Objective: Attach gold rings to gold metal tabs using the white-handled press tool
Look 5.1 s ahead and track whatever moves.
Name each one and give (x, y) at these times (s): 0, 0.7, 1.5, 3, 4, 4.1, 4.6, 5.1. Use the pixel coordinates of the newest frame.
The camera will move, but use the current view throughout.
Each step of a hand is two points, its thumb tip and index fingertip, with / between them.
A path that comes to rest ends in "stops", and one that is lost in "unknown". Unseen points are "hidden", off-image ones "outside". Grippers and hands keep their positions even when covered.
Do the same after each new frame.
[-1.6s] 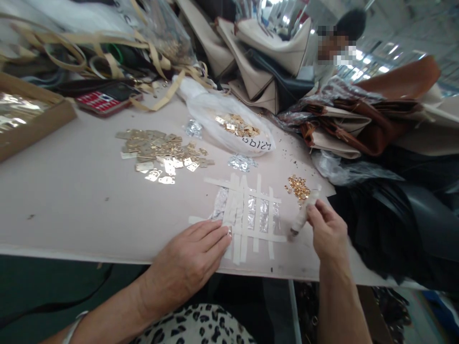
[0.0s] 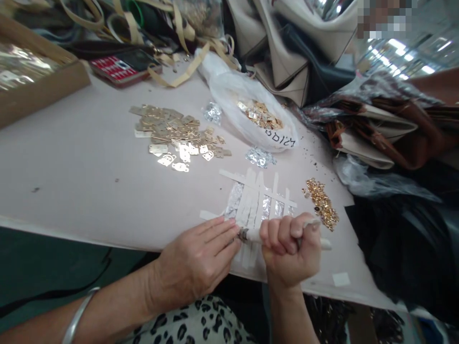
white-handled press tool: (283, 239) (285, 249) (319, 268) (296, 263) (308, 194) (309, 211) (329, 216) (316, 226)
left hand: (234, 253)/(243, 243) (229, 253)/(231, 257) (247, 261)/(239, 264) (229, 253)/(229, 260) (209, 209)/(221, 207) (193, 187)/(204, 183) unknown
right hand: (312, 216)/(298, 239) (314, 225)/(296, 252) (338, 234)/(327, 252) (295, 221)/(288, 248) (294, 191)/(290, 187) (296, 205)/(292, 202) (312, 210)/(312, 205) (308, 193)/(303, 192)

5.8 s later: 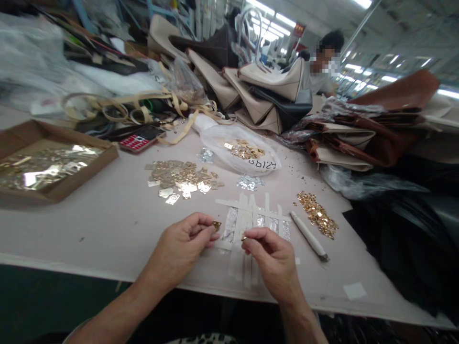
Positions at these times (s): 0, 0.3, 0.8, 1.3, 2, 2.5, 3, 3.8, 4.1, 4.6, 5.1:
gold metal tab: (216, 226) (222, 236) (229, 245) (232, 243) (240, 245) stops
small gold ring: (244, 239) (223, 241) (229, 247) (234, 244) hidden hidden hidden hidden hidden hidden hidden
left hand: (218, 225)/(215, 227) (222, 239)/(223, 234) (221, 253)/(236, 244) (224, 253)/(237, 244) (230, 259)/(245, 251) (228, 261)/(244, 251) (233, 261)/(246, 250) (231, 261)/(245, 252) (234, 263)/(244, 252) stops
right hand: (246, 239)/(245, 236) (227, 245)/(222, 241) (237, 252)/(230, 249) (247, 249)/(241, 250) (259, 202)/(253, 199) (271, 192)/(263, 189) (258, 195)/(250, 192) (260, 197)/(255, 195) (266, 192)/(262, 189) (261, 199)/(252, 193) (261, 199)/(254, 194)

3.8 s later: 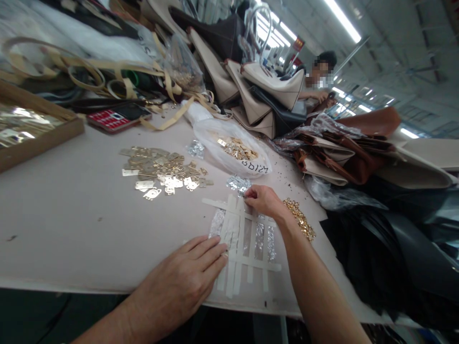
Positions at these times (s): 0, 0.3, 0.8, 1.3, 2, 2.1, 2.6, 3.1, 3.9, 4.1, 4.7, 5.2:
white-handled press tool: (293, 245) (293, 245) (293, 245) (293, 245) (293, 245) (293, 245) (298, 242) (303, 239) (251, 247) (249, 248) (259, 247) (254, 243)
right hand: (249, 202)/(244, 198) (256, 197)/(251, 193) (249, 203)/(242, 197) (250, 204)/(244, 198) (232, 254)/(225, 251) (232, 254)/(224, 251) (252, 235)/(248, 228) (304, 232)/(301, 225) (280, 217)/(275, 230) (280, 219)/(274, 230) (283, 225)/(272, 239) (271, 226)/(260, 247)

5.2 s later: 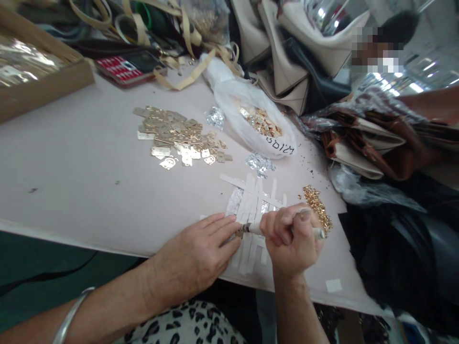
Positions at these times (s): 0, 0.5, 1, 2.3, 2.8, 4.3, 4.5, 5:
white-handled press tool: (283, 230) (313, 254) (310, 258) (273, 233) (320, 260) (315, 223) (321, 216) (312, 193)
left hand: (233, 250)/(241, 243) (237, 237)/(249, 235) (244, 260)/(237, 265) (237, 253)/(245, 248) (230, 250)/(230, 255) unknown
right hand: (310, 216)/(292, 237) (316, 220)/(302, 244) (331, 231)/(317, 245) (316, 216)/(304, 227) (278, 220)/(268, 229) (304, 218)/(302, 212) (309, 213)/(306, 207) (298, 194)/(296, 197)

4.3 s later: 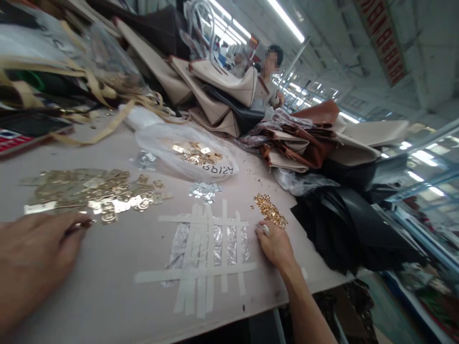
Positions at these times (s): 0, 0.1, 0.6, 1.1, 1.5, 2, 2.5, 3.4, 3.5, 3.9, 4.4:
white-handled press tool: (266, 230) (270, 222) (260, 204) (249, 237) (215, 266) (217, 273) (213, 272) (210, 266) (212, 265) (206, 282) (217, 262)
gold metal tab: hidden hidden (85, 236) (138, 244) (172, 262) (175, 262) (180, 265) (180, 263) (182, 263) (184, 269) (194, 266)
small gold ring: hidden hidden hidden (224, 229) (177, 266) (176, 270) (180, 268) (180, 266) (182, 265) hidden hidden
right hand: (260, 229)/(258, 223) (263, 221)/(261, 217) (252, 207)/(251, 211) (225, 230)/(226, 229) (181, 264)/(177, 267) (182, 271)/(178, 272) (185, 270)/(178, 272) (185, 268)/(179, 270) (186, 265)/(184, 262) (200, 271)/(193, 278) (204, 264)/(197, 264)

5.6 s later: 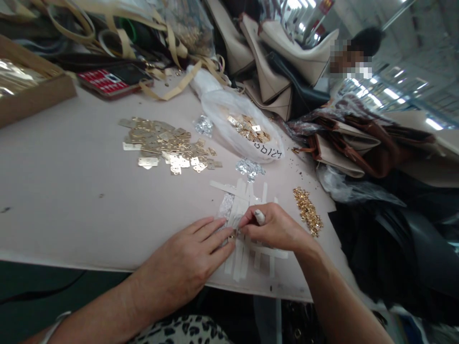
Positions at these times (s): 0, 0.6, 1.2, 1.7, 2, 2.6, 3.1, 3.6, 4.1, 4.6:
white-handled press tool: (259, 218) (244, 223) (265, 235) (260, 233) (270, 237) (268, 236) (298, 242) (306, 260) (288, 259) (263, 248)
gold metal tab: (234, 235) (229, 238) (238, 239) (233, 237) (231, 236) (232, 237) (231, 239) (232, 245) (234, 251) (232, 250)
left hand: (217, 255)/(234, 247) (219, 257)/(235, 243) (220, 255)/(235, 247) (217, 256)/(235, 246) (220, 256)/(234, 248) (223, 259)/(234, 247) (219, 254)/(226, 250) (232, 239)/(242, 239) (230, 286)/(233, 287) (223, 274)/(235, 260)
right hand: (248, 228)/(242, 230) (241, 235)/(233, 240) (302, 205)/(295, 211) (295, 206)/(287, 211) (296, 217)/(282, 223) (293, 218)/(278, 225) (306, 216)/(290, 227) (329, 232)/(312, 242) (320, 233)/(309, 239) (300, 225)/(292, 231)

